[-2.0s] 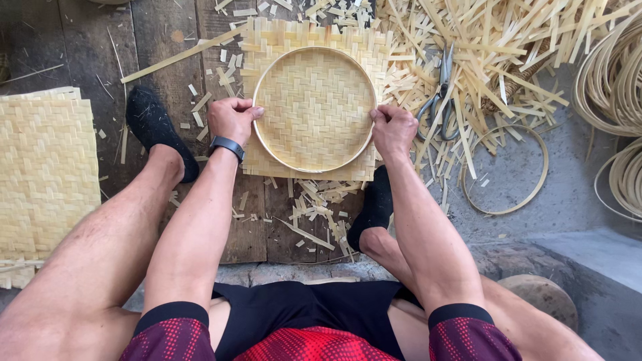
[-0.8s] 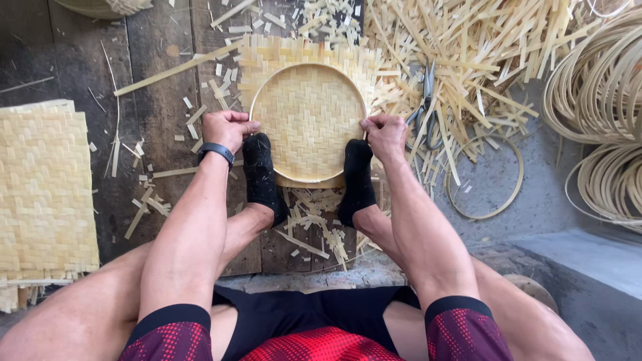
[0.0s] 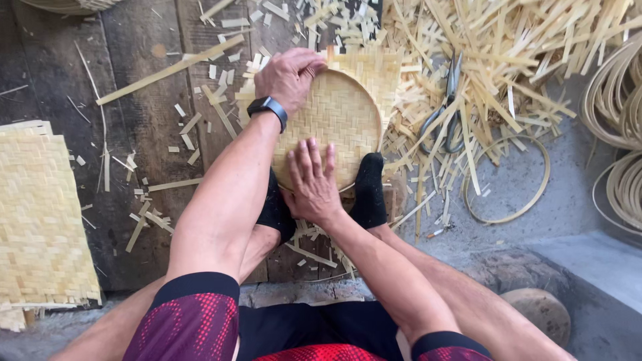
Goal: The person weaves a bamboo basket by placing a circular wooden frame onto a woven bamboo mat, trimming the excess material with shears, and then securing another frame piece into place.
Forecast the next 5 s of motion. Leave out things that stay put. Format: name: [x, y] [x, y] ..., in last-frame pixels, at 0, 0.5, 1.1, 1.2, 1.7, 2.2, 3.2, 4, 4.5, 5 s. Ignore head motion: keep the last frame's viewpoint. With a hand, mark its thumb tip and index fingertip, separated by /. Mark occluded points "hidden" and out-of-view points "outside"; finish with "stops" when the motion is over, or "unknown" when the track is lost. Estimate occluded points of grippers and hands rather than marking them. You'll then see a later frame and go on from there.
thin bamboo hoop: [321, 130] [320, 134] [315, 128] [318, 129] [315, 135] [324, 120] [327, 124] [318, 141] stops
woven bamboo mat: [321, 125] [321, 134] [316, 127] [318, 129] [315, 134] [324, 117] [329, 118] [319, 136] stops
round wooden mold with block base: hidden hidden hidden hidden hidden hidden [335, 125] [327, 138] [323, 140] [319, 142]
metal shears: [447, 108] [447, 108] [447, 108] [447, 108] [447, 108] [447, 108] [447, 108] [447, 108] [436, 121] [456, 160]
left hand: [323, 64]/[321, 60] [325, 67]/[323, 68] [325, 57]/[319, 66] [325, 55]/[320, 64] [287, 64]/[282, 87] [234, 96]/[240, 111] [249, 76]/[275, 90] [353, 163]/[328, 92] [339, 167]/[328, 98] [334, 182]/[343, 112]
right hand: [286, 191]/[292, 151] [335, 92]/[338, 71] [369, 74]/[365, 88] [369, 73]/[363, 89] [369, 80]/[364, 98] [544, 101]/[546, 116] [418, 112]/[403, 117] [416, 150]/[448, 140] [420, 152]/[437, 147] [419, 179]/[419, 179]

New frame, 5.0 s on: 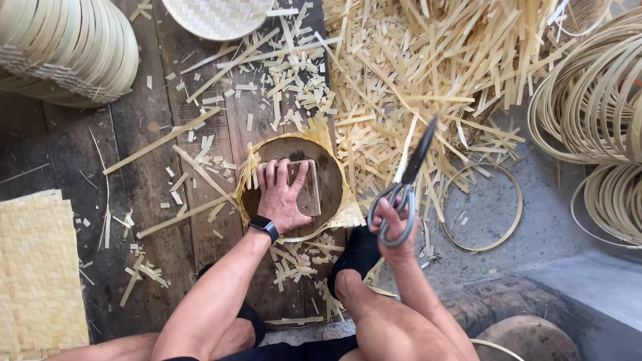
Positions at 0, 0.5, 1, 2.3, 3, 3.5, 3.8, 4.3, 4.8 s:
metal shears: [404, 189] [372, 175] [369, 194] [363, 174] [361, 171] [358, 168] [359, 171] [365, 175] [360, 170]
left hand: [312, 222]/[307, 161] [296, 234]/[316, 178] [302, 228]/[293, 166] [308, 226]/[315, 167] [327, 188]/[276, 157] [326, 200]/[300, 155] [321, 212]/[310, 162] [311, 228]/[322, 176] [323, 191]/[283, 157]
right hand: [379, 209]/[381, 210] [350, 194]/[353, 194] [356, 210]/[372, 213] [368, 170]/[379, 168] [364, 185]/[383, 177] [363, 180]/[382, 172] [372, 176]/[381, 173] [370, 177]/[383, 171] [362, 179]/[380, 166]

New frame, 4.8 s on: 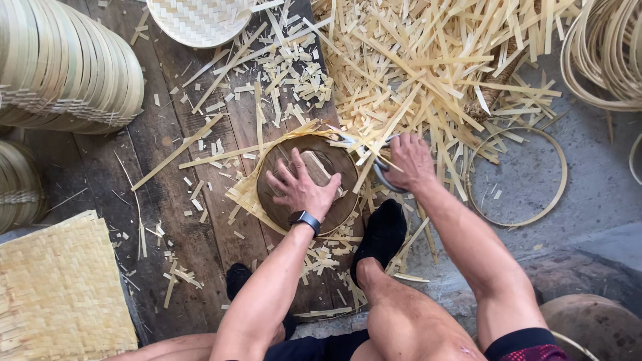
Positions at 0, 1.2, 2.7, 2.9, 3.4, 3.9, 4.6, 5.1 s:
metal shears: [376, 152] [382, 145] [373, 156] [370, 154] [368, 154] [363, 152] [375, 139] [424, 184]
left hand: [339, 179]/[294, 150] [325, 220]/[338, 174] [343, 209]/[323, 161] [339, 220]/[328, 168] [327, 230]/[343, 181] [343, 201]/[312, 157] [337, 214]/[323, 159] [324, 230]/[328, 161]
right hand: [380, 162]/[398, 145] [390, 155]/[404, 152] [382, 159]/[394, 148] [379, 155]/[388, 144] [380, 155]/[389, 149] [380, 155]/[388, 147] [385, 150]/[403, 151] [408, 198]/[426, 197]

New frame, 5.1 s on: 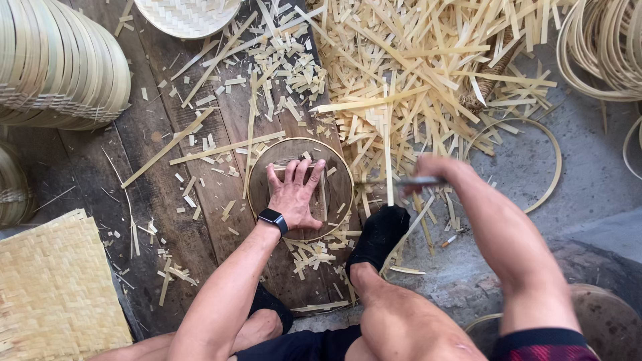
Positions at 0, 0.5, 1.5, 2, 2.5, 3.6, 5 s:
thin bamboo hoop: [300, 190] [300, 188] [314, 186] [313, 189] [309, 174] [306, 167] [289, 162]
woven bamboo mat: [300, 190] [300, 188] [314, 186] [313, 189] [309, 174] [304, 165] [289, 162]
round wooden mold with block base: [300, 190] [300, 188] [314, 188] [311, 191] [306, 175] [302, 194] [158, 263]
metal shears: [419, 182] [416, 86] [391, 118] stops
left hand: [319, 229]/[322, 159] [335, 194]/[279, 157] [297, 131]/[290, 134] [268, 186]/[261, 185] [286, 211]/[290, 210] [282, 207]/[277, 173] [299, 151]/[286, 132]
right hand: [403, 196]/[421, 194] [411, 107]/[432, 106] [353, 157]/[358, 154] [357, 182]/[358, 185] [353, 187]/[351, 188] [319, 192]/[334, 159] [365, 195]/[364, 189]

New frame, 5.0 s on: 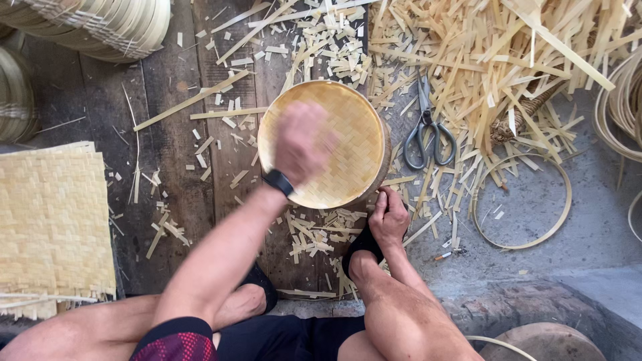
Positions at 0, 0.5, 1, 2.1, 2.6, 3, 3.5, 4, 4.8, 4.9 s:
thin bamboo hoop: [321, 144] [324, 114] hidden hidden hidden hidden hidden hidden hidden hidden
woven bamboo mat: [321, 144] [324, 114] hidden hidden hidden hidden hidden hidden hidden hidden
woven bamboo mat: [50, 224] [50, 224] [50, 224] [48, 236] [120, 163] [324, 153] [332, 152] [336, 146] [343, 148] [343, 148]
thin bamboo hoop: [522, 201] [522, 201] [522, 201] [522, 201] [522, 201] [522, 201] [522, 201] [522, 201] [541, 184] [555, 185]
left hand: [335, 136]/[325, 113] [286, 170]/[299, 158] outside [115, 215]/[92, 212] [162, 185]/[165, 198] [336, 219]/[326, 187] [277, 160]/[272, 155] [319, 207]/[338, 164] [324, 202]/[343, 163] [328, 200]/[345, 160]
right hand: [383, 193]/[383, 187] [382, 196]/[382, 192] [381, 185]/[381, 182] [384, 182]/[383, 177] [394, 169]/[388, 167] [382, 167]/[384, 163] [386, 170]/[388, 168] [387, 168]/[391, 166] [490, 199]/[494, 196] [508, 200]/[510, 198]

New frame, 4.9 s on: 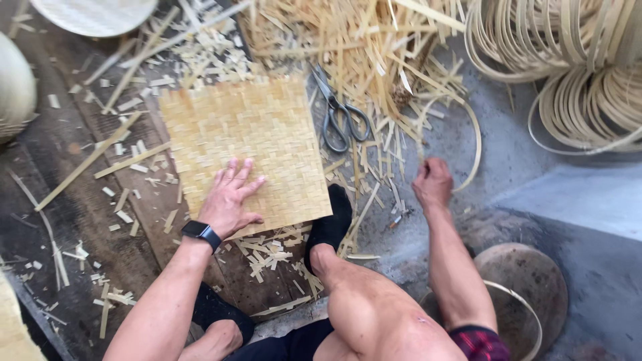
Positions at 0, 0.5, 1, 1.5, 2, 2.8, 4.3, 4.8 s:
thin bamboo hoop: [448, 143] hidden outside outside [284, 135] [175, 270] [243, 175] [253, 162]
left hand: [261, 216]/[266, 173] [275, 224]/[276, 174] [189, 176]/[215, 227] [196, 176]/[236, 203] [280, 258]/[288, 245] [140, 161]/[181, 163] [210, 170]/[202, 155] [212, 152]/[203, 141]
right hand: [423, 168]/[424, 165] [310, 197]/[323, 169] [234, 227]/[222, 226] [243, 200]/[242, 175] [386, 67]/[375, 65] [343, 99]/[323, 115] [320, 143]/[325, 133] [327, 135]/[329, 131]

